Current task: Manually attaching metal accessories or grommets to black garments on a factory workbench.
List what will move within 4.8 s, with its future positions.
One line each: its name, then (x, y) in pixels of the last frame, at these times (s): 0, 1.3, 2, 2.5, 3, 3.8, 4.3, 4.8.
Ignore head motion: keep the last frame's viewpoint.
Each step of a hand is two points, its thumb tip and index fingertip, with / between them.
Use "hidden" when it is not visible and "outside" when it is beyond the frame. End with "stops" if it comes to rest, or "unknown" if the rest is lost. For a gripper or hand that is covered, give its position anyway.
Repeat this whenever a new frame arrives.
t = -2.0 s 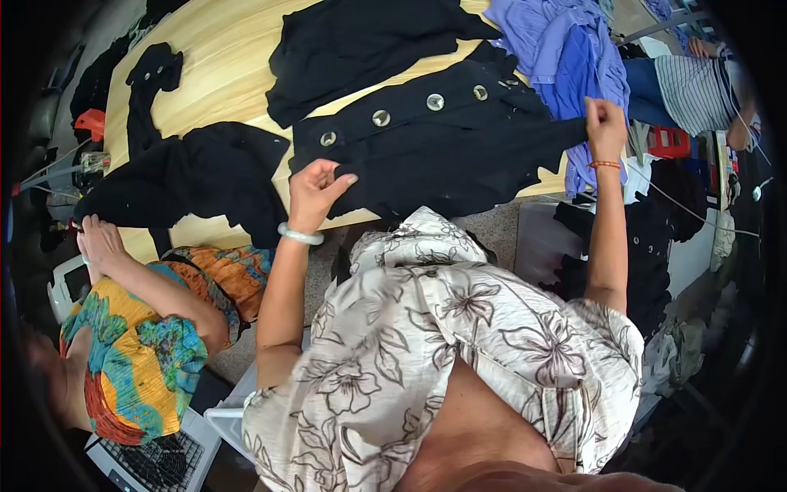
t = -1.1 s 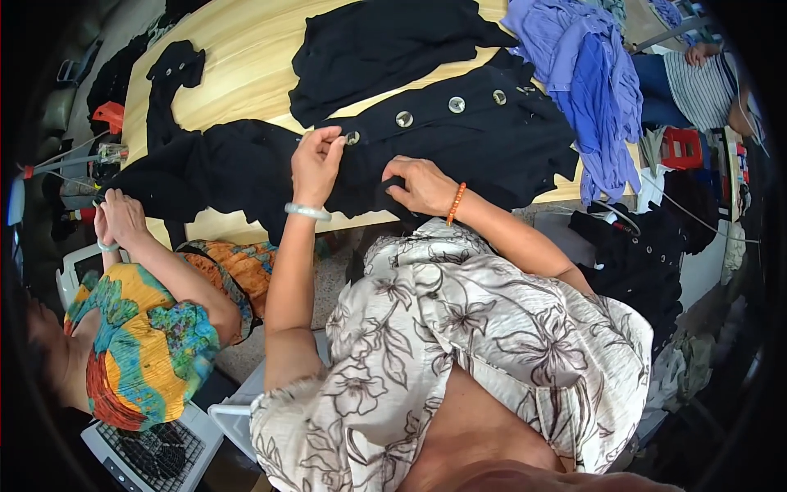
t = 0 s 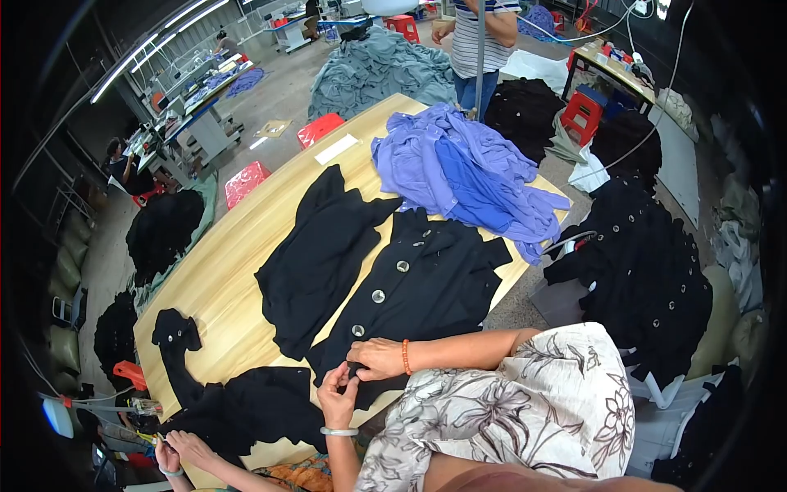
black cardigan with large buttons: (412, 295) (410, 302) (403, 307) (404, 315) (407, 317) (396, 333) (398, 315) (414, 295)
left hand: (354, 378)/(347, 364) (371, 341)/(369, 338) (376, 348)/(374, 340) (375, 347)/(377, 344) (391, 314)/(386, 301) (414, 307)/(413, 307) (407, 319)/(409, 313) (396, 328)/(396, 324)
right hand: (362, 372)/(355, 361) (390, 349)/(387, 344) (394, 341)/(383, 335) (397, 347)/(393, 345) (417, 323)/(412, 318) (424, 317)/(412, 298) (426, 313)/(412, 309) (417, 323)/(411, 321)

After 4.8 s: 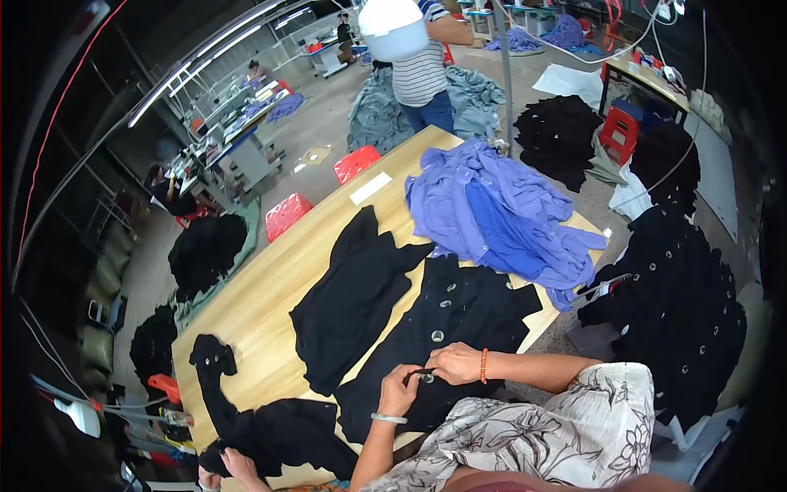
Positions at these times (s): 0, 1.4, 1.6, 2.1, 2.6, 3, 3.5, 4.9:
black cardigan with large buttons: (437, 344) (455, 332) (444, 336) (434, 346) (446, 347) (449, 338) (435, 357) (442, 342)
left hand: (417, 375)/(417, 370) (438, 338)/(438, 337) (455, 349)/(450, 337) (446, 343)/(447, 337) (445, 351)/(441, 351) (451, 316)/(450, 311) (462, 316)/(457, 316) (463, 337)/(466, 332)
right hand: (437, 372)/(432, 369) (451, 350)/(445, 331) (461, 346)/(455, 335) (465, 339)/(452, 335) (481, 336)/(482, 332) (482, 325)/(480, 322) (482, 322)/(479, 318) (486, 333)/(475, 333)

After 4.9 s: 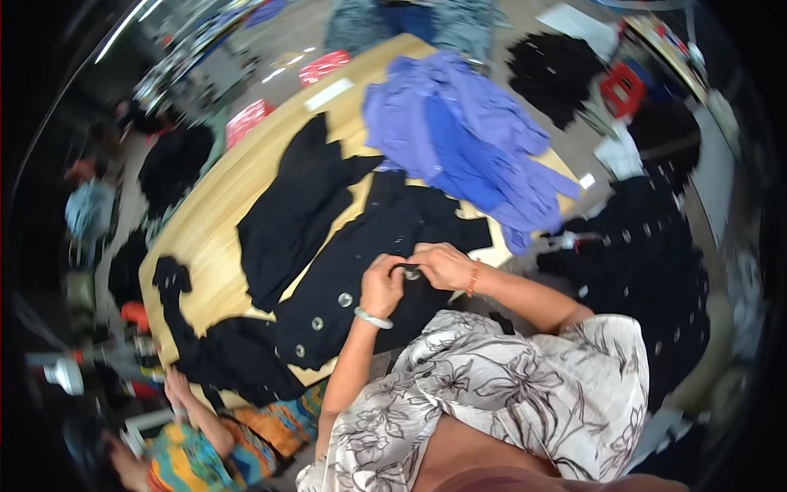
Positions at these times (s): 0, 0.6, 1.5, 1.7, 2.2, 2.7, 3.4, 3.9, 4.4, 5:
black cardigan with large buttons: (375, 271) (395, 275) (381, 277) (388, 277) (379, 274) (385, 280) (378, 276) (376, 273) (377, 270) (383, 283)
left hand: (398, 267)/(402, 262) (404, 264)/(405, 256) (392, 245)/(386, 243) (395, 248)/(393, 245) (429, 243)/(425, 244) (436, 256)/(434, 252) (432, 263)/(434, 257) (431, 264)/(429, 257) (431, 268)/(431, 268) (327, 335)/(311, 310)
right hand: (423, 267)/(411, 266) (450, 277)/(452, 271) (436, 265)/(436, 261) (438, 265)/(437, 262) (442, 257)/(439, 251) (444, 262)/(438, 241) (457, 259)/(446, 253) (451, 265)/(448, 261) (435, 278)/(449, 270) (466, 230)/(471, 216)

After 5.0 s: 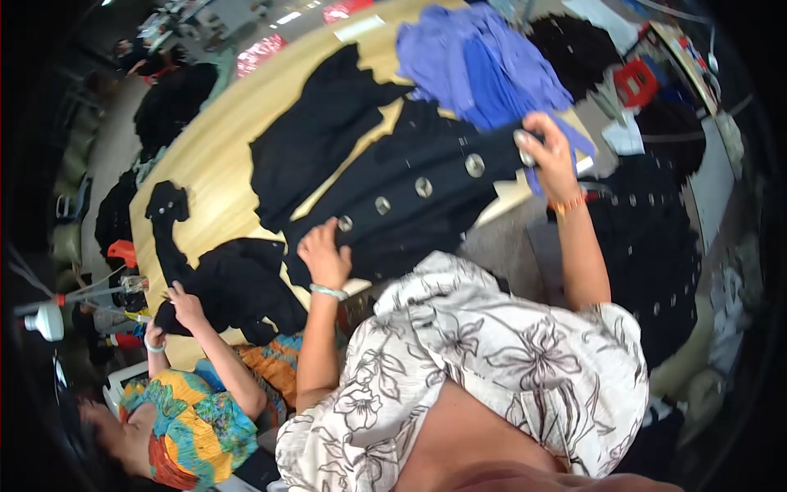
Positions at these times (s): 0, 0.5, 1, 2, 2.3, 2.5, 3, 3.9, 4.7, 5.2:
black cardigan with large buttons: (406, 203) (388, 213) (523, 165) (699, 325) (664, 258) (664, 258) hidden hidden hidden hidden
black cardigan with large buttons: hidden hidden (392, 207) (392, 207) (392, 207) (392, 207) (392, 207) (375, 217) (373, 225) (384, 218)
left hand: (346, 249)/(334, 219) (330, 238)/(332, 201) (423, 237)/(409, 198) (372, 235)/(361, 208) (388, 236)/(368, 206) (391, 238)/(366, 211) (328, 249)/(309, 233) (308, 246)/(301, 231) (290, 270)/(290, 264) (296, 251)/(299, 237)
right hand: (518, 137)/(522, 126) (446, 218)/(456, 159) (548, 173)/(569, 146) (726, 329)/(731, 342) (701, 254)/(710, 260) (640, 210)/(647, 199) (453, 217)/(444, 178) (441, 220)/(432, 204) (441, 192)/(432, 175) (456, 169)/(448, 150)

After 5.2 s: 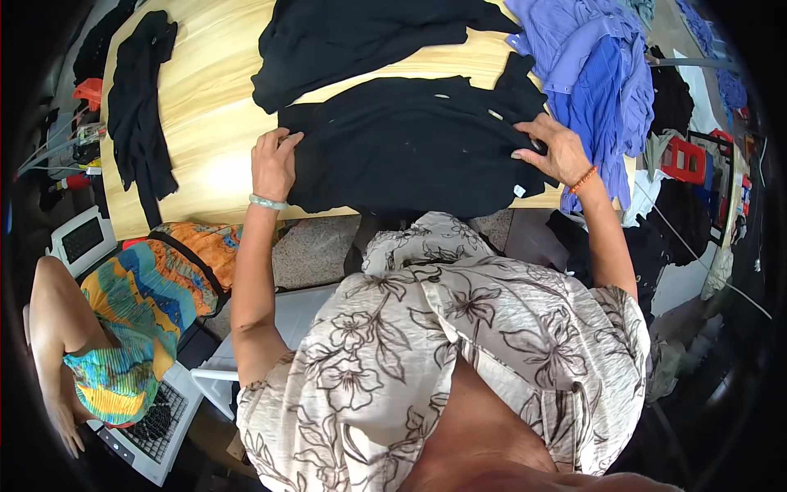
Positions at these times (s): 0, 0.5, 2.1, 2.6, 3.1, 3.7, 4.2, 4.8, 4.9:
black cardigan with large buttons: (406, 148) (410, 143) (413, 156) (410, 151) (430, 154) (427, 149) (415, 146) (413, 134) (413, 134)
left hand: (290, 148)/(299, 134) (299, 166)/(286, 147) (295, 118)/(288, 101) (293, 129)/(294, 106) (321, 166)/(338, 140) (329, 178)/(320, 170) (347, 178)/(336, 173) (342, 177)/(340, 177) (336, 169)/(335, 163)
right hand: (519, 153)/(522, 128) (515, 141)/(512, 108) (489, 92)/(482, 71) (503, 79)/(506, 68) (563, 129)/(562, 119) (555, 143)/(560, 134) (447, 153)/(440, 130) (359, 183)/(361, 168) (363, 182)/(364, 169)

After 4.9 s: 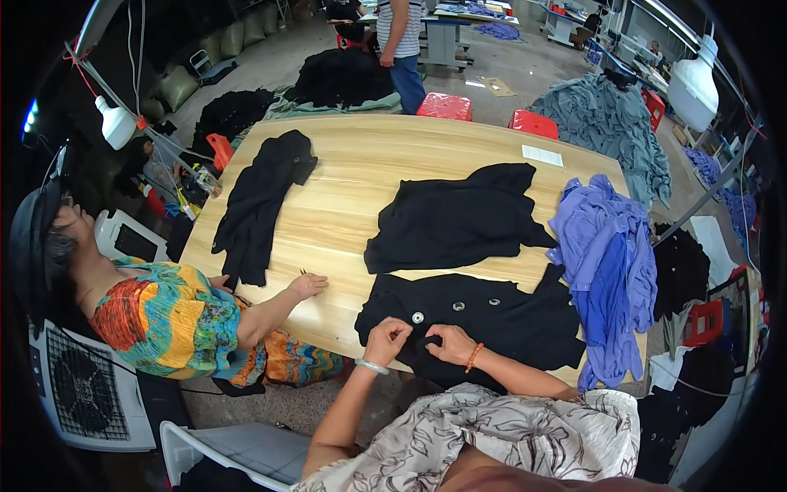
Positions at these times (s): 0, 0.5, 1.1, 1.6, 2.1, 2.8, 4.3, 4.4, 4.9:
left hand: (410, 332)/(410, 328) (418, 319)/(415, 314) (421, 333)/(421, 331) (424, 348)/(425, 333) (419, 336)/(420, 332) (396, 354)/(396, 347) (456, 343)/(457, 337) (457, 352)/(459, 338) (448, 356)/(455, 348)
right hand: (428, 347)/(430, 338) (425, 352)/(426, 342) (430, 344)/(429, 330) (432, 346)/(431, 331) (441, 340)/(431, 330) (452, 353)/(453, 349) (463, 357)/(464, 341) (464, 354)/(464, 339) (474, 354)/(463, 349)

